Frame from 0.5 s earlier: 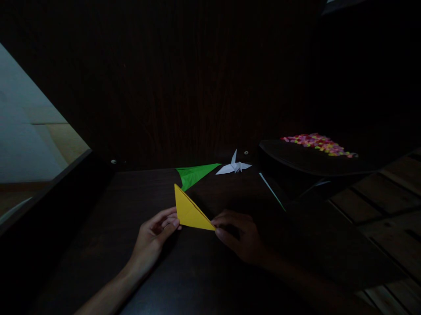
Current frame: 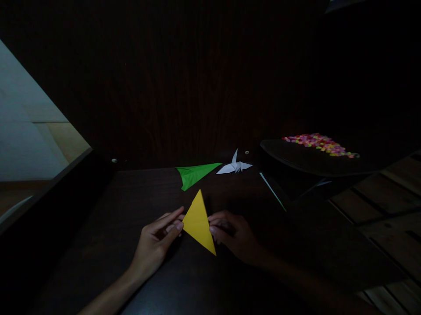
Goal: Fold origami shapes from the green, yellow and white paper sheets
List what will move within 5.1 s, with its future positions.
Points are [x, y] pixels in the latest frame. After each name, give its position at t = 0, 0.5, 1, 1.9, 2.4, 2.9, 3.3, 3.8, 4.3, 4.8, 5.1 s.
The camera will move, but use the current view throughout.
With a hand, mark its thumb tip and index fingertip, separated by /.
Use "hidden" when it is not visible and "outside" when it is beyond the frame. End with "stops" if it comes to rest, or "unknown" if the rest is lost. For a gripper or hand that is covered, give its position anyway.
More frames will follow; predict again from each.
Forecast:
yellow origami paper: [199, 223] [200, 224] [200, 224] [202, 233] [202, 249] [196, 234] [193, 228] [193, 238] [196, 260] [195, 230] [194, 237]
left hand: [185, 225]/[187, 210] [186, 224]/[189, 218] [190, 232]/[190, 218] [193, 244]/[194, 216] [200, 272]/[199, 216] [197, 262]/[193, 230] [194, 244]/[182, 228] [197, 247]/[196, 232] [200, 264]/[200, 259] [191, 233]/[190, 236] [193, 235]/[195, 234]
right hand: [211, 228]/[207, 222] [212, 223]/[208, 218] [212, 225]/[211, 221] [214, 229]/[205, 230] [210, 251]/[199, 244] [209, 251]/[204, 240] [208, 240]/[207, 236] [206, 240]/[206, 223] [206, 239]/[212, 247] [210, 227]/[213, 233] [204, 250]/[209, 256]

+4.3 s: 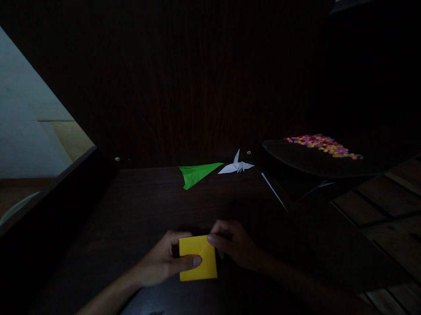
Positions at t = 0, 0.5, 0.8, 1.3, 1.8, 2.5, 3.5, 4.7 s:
yellow origami paper: [198, 257] [197, 228] [197, 235] [200, 238] [199, 239] [195, 243] [195, 253] [197, 265]
left hand: [202, 262]/[202, 257] [194, 231]/[192, 234] [196, 233]/[197, 232] [207, 254]/[205, 256] [204, 250]/[204, 252] [200, 241]/[197, 247] [199, 242]/[196, 253] [204, 249]/[199, 261]
right hand: [208, 237]/[213, 245] [212, 226]/[215, 231] [206, 248]/[210, 254] [204, 249]/[203, 258] [204, 240]/[209, 245] [206, 237]/[215, 249] [206, 241]/[213, 250] [206, 244]/[211, 246]

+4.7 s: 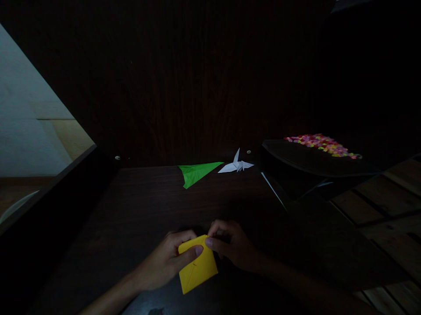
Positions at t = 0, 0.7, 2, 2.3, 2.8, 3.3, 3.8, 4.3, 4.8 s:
yellow origami paper: [197, 263] [197, 257] [195, 216] [196, 212] [197, 213] [199, 214] [204, 217] [208, 260] [207, 260]
left hand: [204, 247]/[199, 259] [200, 239]/[197, 247] [175, 215]/[176, 212] [173, 214]/[174, 211] [173, 211]/[170, 209] [176, 210]/[172, 207] [181, 217]/[179, 209] [198, 279]/[206, 235] [202, 268]/[207, 231]
right hand: [206, 242]/[211, 245] [211, 230]/[217, 237] [231, 206]/[230, 210] [234, 203]/[233, 207] [235, 199]/[235, 204] [235, 196]/[234, 202] [236, 193]/[236, 198] [221, 211]/[222, 218] [221, 211]/[222, 217]

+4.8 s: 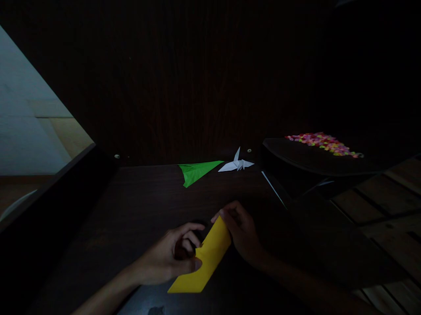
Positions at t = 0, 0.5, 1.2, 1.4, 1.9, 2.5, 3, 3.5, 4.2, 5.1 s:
yellow origami paper: [207, 259] [200, 247] [199, 251] [198, 253] [196, 257] [198, 268] [199, 275] [194, 249] [195, 253] [198, 249]
left hand: [202, 267]/[207, 230] [199, 247]/[202, 228] [203, 249]/[203, 242] [204, 249]/[197, 255] [202, 252]/[191, 257] [203, 270]/[191, 271] [203, 275]/[185, 273] [200, 248]/[192, 253] [200, 240]/[194, 253] [201, 237]/[203, 249]
right hand: [221, 210]/[222, 217] [220, 207]/[222, 214] [209, 221]/[212, 231] [208, 222]/[212, 234] [212, 221]/[219, 242] [214, 220]/[216, 227] [214, 217]/[221, 231] [209, 229]/[214, 241] [206, 230]/[210, 240] [205, 236]/[212, 248]

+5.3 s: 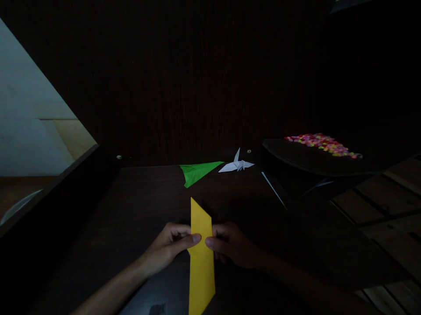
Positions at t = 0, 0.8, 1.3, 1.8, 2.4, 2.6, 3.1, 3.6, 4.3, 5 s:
yellow origami paper: [201, 254] [196, 240] [193, 231] [193, 228] [192, 224] [190, 221] [186, 215] [182, 209] [190, 223] [197, 232]
left hand: [203, 237]/[205, 250] [195, 228]/[190, 240] [190, 220]/[189, 231] [191, 222]/[190, 225] [188, 219]/[185, 226] [186, 218]/[181, 224] [181, 212]/[178, 218] [177, 206]/[173, 214] [186, 211]/[184, 225] [198, 222]/[200, 226]
right hand: [205, 241]/[210, 250] [203, 242]/[210, 248] [205, 235]/[208, 242] [205, 236]/[201, 228] [206, 238]/[204, 217] [205, 236]/[204, 218] [204, 233]/[206, 239] [205, 235]/[204, 226] [201, 252]/[201, 212] [201, 241]/[197, 220]

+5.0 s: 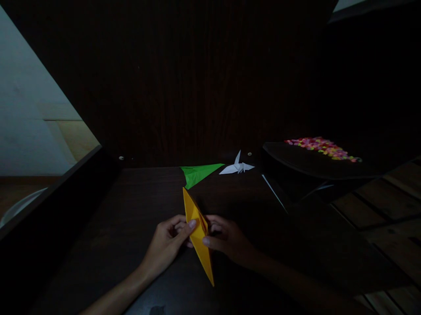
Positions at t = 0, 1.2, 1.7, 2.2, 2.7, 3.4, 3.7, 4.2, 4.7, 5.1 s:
yellow origami paper: [198, 234] [203, 248] [203, 250] [203, 251] [199, 247] [197, 247] [198, 249] [196, 253] [199, 244] [203, 238]
left hand: [200, 223]/[201, 227] [204, 239]/[205, 236] [207, 241]/[206, 234] [208, 246]/[209, 231] [200, 242]/[203, 230] [197, 244]/[199, 235] [198, 244]/[202, 229] [202, 244]/[205, 223] [196, 244]/[203, 225] [190, 235]/[200, 217]
right hand: [202, 242]/[198, 221] [207, 239]/[203, 222] [207, 244]/[204, 225] [209, 243]/[205, 225] [207, 242]/[206, 224] [208, 228]/[204, 231] [210, 225]/[203, 230] [206, 229]/[200, 240] [208, 233]/[202, 232] [213, 228]/[206, 222]

